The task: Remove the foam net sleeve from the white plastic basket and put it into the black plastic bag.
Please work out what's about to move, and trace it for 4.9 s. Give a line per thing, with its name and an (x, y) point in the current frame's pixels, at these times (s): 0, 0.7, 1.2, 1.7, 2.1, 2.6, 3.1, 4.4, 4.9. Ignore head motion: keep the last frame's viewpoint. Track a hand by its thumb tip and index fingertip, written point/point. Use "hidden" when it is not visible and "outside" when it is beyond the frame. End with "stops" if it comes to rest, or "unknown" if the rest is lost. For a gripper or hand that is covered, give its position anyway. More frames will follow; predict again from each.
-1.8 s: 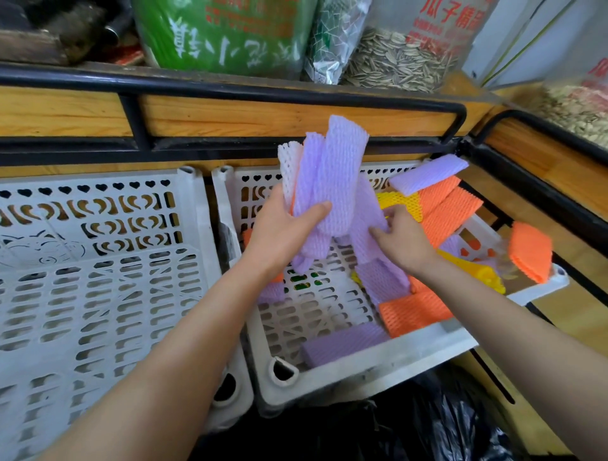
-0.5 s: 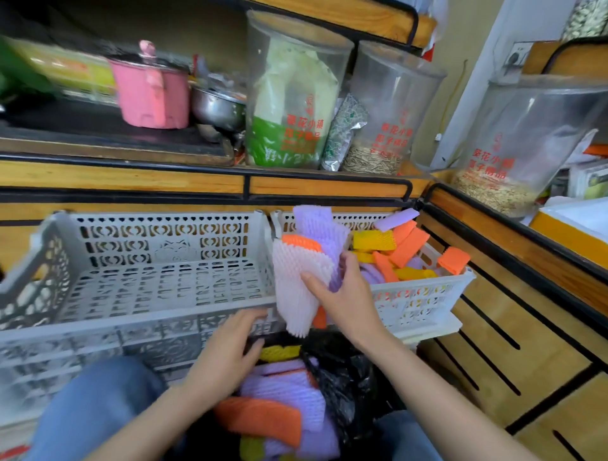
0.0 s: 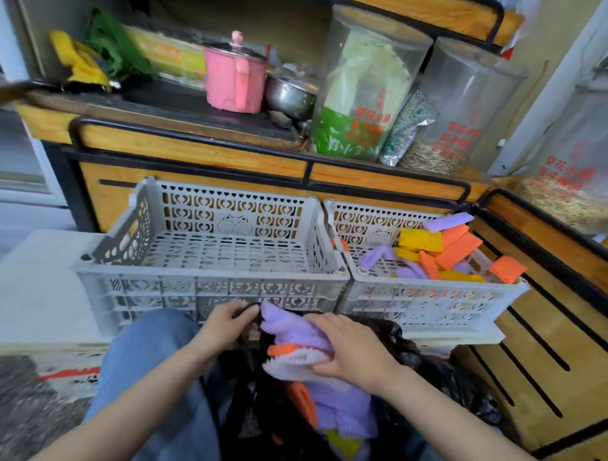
black plastic bag: (304, 399) (319, 385) (324, 374) (333, 369) stops
bunch of white, orange and purple foam sleeves: (296, 350) (315, 353) (319, 335) stops
bunch of purple and orange foam sleeves: (375, 257) (375, 257) (375, 257) (375, 257) (375, 257) (375, 254) (383, 222) (350, 198) (374, 210)
left hand: (255, 309)/(252, 322) (271, 294)/(270, 307) (279, 288)/(276, 291) (365, 237)/(365, 236) (383, 249)/(377, 238) (368, 253)/(368, 248) (379, 226)/(378, 218) (355, 199)/(342, 192) (376, 209)/(366, 205)
right hand: (312, 366)/(304, 317) (328, 343)/(321, 318) (333, 363)/(320, 327) (402, 268)/(394, 263) (416, 266)/(430, 252) (424, 265)/(431, 258) (408, 220)/(415, 209) (340, 253)/(344, 257) (377, 217)/(385, 211)

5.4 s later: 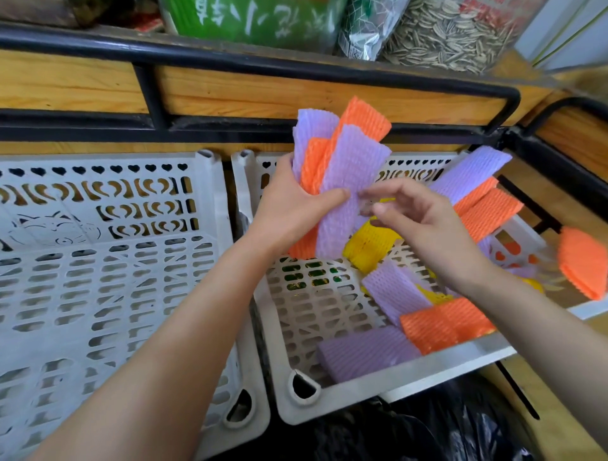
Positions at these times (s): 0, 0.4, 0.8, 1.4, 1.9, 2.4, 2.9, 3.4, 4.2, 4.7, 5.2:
black plastic bag: (287, 443) (287, 443) (287, 443) (287, 443) (287, 443) (287, 443) (282, 429) (281, 413) (261, 411) (261, 411) hidden
bunch of purple and orange foam sleeves: (337, 181) (343, 175) (348, 181) (373, 184) (334, 281) (101, 431) outside outside outside outside hidden
purple foam net sleeve: (366, 352) (368, 359) (372, 357) (486, 240) hidden hidden hidden hidden hidden hidden hidden
bunch of yellow and orange foam sleeves: (372, 242) (372, 242) (372, 242) (372, 242) (372, 242) (372, 242) (372, 242) (372, 242) (372, 242) (372, 242) (390, 227)
left hand: (354, 189)/(314, 155) (354, 185)/(317, 156) (362, 192)/(322, 159) (405, 214)/(337, 151) (371, 367)/(285, 259) unknown
right hand: (367, 211)/(361, 198) (369, 355)/(350, 334) (366, 353)/(377, 344) (476, 222)/(504, 231) outside outside outside outside outside (484, 265)/(486, 233) (419, 237)/(423, 196)

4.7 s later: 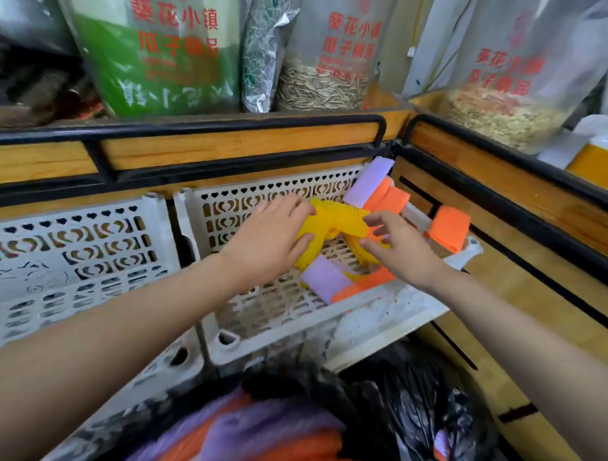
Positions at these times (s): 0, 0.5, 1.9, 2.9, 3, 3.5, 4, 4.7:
bunch of yellow and orange foam sleeves: (328, 226) (319, 230) (329, 230) (306, 197) (307, 199) (291, 194) (288, 193) (302, 188)
orange foam net sleeve: (448, 228) (448, 228) (442, 225) (316, 193) (317, 193) (300, 186) (297, 186) (302, 182)
orange foam net sleeve: (364, 283) (364, 283) (364, 283) (364, 283) (364, 293) (321, 276) (312, 271) (306, 170)
left hand: (314, 231)/(313, 212) (314, 237)/(297, 215) (328, 216)/(330, 211) (314, 192)/(303, 186) (313, 192)/(302, 186) (297, 186)/(288, 182) (293, 185)/(281, 182) (300, 172)/(295, 178)
right hand: (357, 238)/(361, 217) (342, 234)/(339, 201) (434, 240)/(450, 220) (358, 282)/(354, 274) (365, 296)/(360, 286) (327, 277)/(331, 258) (321, 278)/(339, 267) (302, 186)/(332, 164)

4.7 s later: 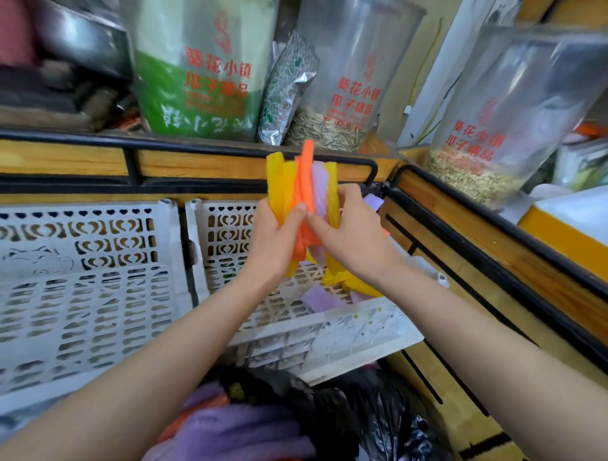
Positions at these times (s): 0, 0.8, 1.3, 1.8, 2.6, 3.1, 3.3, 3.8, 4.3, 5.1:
black plastic bag: (266, 409) (266, 409) (259, 426) (243, 456) outside outside outside hidden hidden hidden
bunch of yellow and orange foam sleeves: (302, 209) (201, 339) outside outside outside outside outside hidden hidden hidden
bunch of yellow, purple and orange foam sleeves: hidden hidden hidden hidden hidden hidden (361, 280) (361, 280) (373, 272) (313, 227)
left hand: (302, 196)/(297, 201) (108, 444)/(116, 383) outside outside outside (185, 338)/(180, 333) (272, 272)/(273, 261) (341, 272)/(335, 252) (342, 261)/(337, 260) (308, 226)/(304, 223)
right hand: (302, 207)/(328, 194) (197, 364)/(273, 257) outside outside outside (266, 352)/(266, 340) (363, 261)/(359, 251) (370, 286)/(380, 267) (372, 280)/(377, 273) (321, 235)/(320, 233)

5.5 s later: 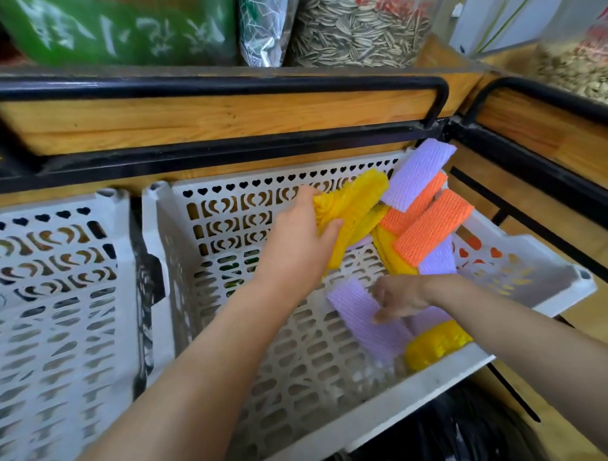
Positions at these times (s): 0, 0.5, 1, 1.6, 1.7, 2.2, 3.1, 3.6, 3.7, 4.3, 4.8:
bunch of yellow, purple and orange foam sleeves: (350, 211) (307, 196) (319, 203) (311, 208) (306, 209) (317, 205) (300, 202) (365, 200) (367, 204) hidden hidden
purple foam net sleeve: (369, 318) (358, 217) (326, 198) (313, 202) (310, 205) (296, 180) (281, 180) (329, 180) (323, 184) hidden hidden
orange foam net sleeve: (433, 226) (433, 226) (433, 226) (426, 209) (411, 204) (327, 205) (309, 202) (353, 214) (354, 220) hidden hidden
pair of purple and orange foam sleeves: (418, 178) (418, 178) (418, 178) (418, 178) (418, 178) (418, 178) (386, 190) (402, 180) (407, 178) hidden hidden
left hand: (341, 209)/(327, 185) (307, 196)/(286, 183) (329, 199)/(304, 184) (316, 203)/(286, 194) (311, 206)/(280, 196) (335, 206)/(292, 189) (313, 201)/(269, 186) (366, 199)/(315, 182) (351, 206)/(308, 184) unknown
right hand: (367, 320)/(390, 312) (364, 229)/(359, 233) (366, 198)/(364, 197) (424, 211)/(422, 213) (413, 204)/(400, 206) (346, 203)/(338, 203) (378, 190)/(392, 188) (382, 186)/(399, 167) (382, 185)/(401, 161) unknown

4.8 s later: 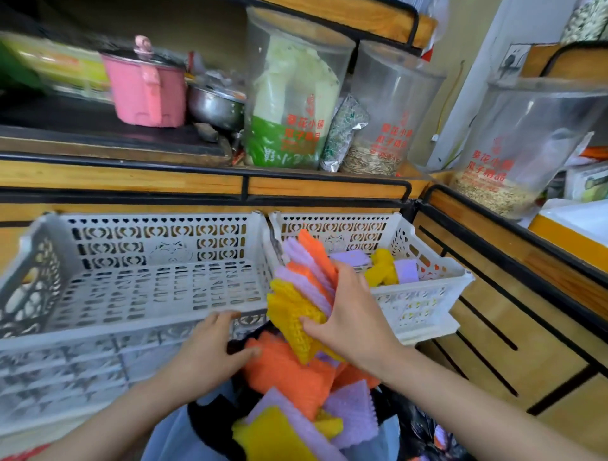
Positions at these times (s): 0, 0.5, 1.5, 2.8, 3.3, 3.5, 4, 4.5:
black plastic bag: (295, 404) (292, 399) (305, 391) (327, 398) outside outside outside outside
bunch of yellow and orange foam sleeves: (285, 432) (285, 432) outside (352, 409) (531, 446) outside outside hidden
bunch of yellow, purple and orange foam sleeves: (304, 295) (272, 367) (292, 362) hidden (459, 387) (455, 414) (421, 454) (394, 458)
left hand: (266, 346)/(244, 313) (219, 322)/(227, 332) (246, 360)/(260, 329) (315, 378)/(326, 343) (402, 329)/(411, 317) (408, 359)/(416, 351) (370, 410)/(373, 420) (373, 403)/(383, 407)
right hand: (299, 314)/(319, 261) (285, 416)/(260, 353) outside/(279, 411) (394, 385)/(396, 396) (594, 387)/(590, 420) outside outside outside/(379, 449)

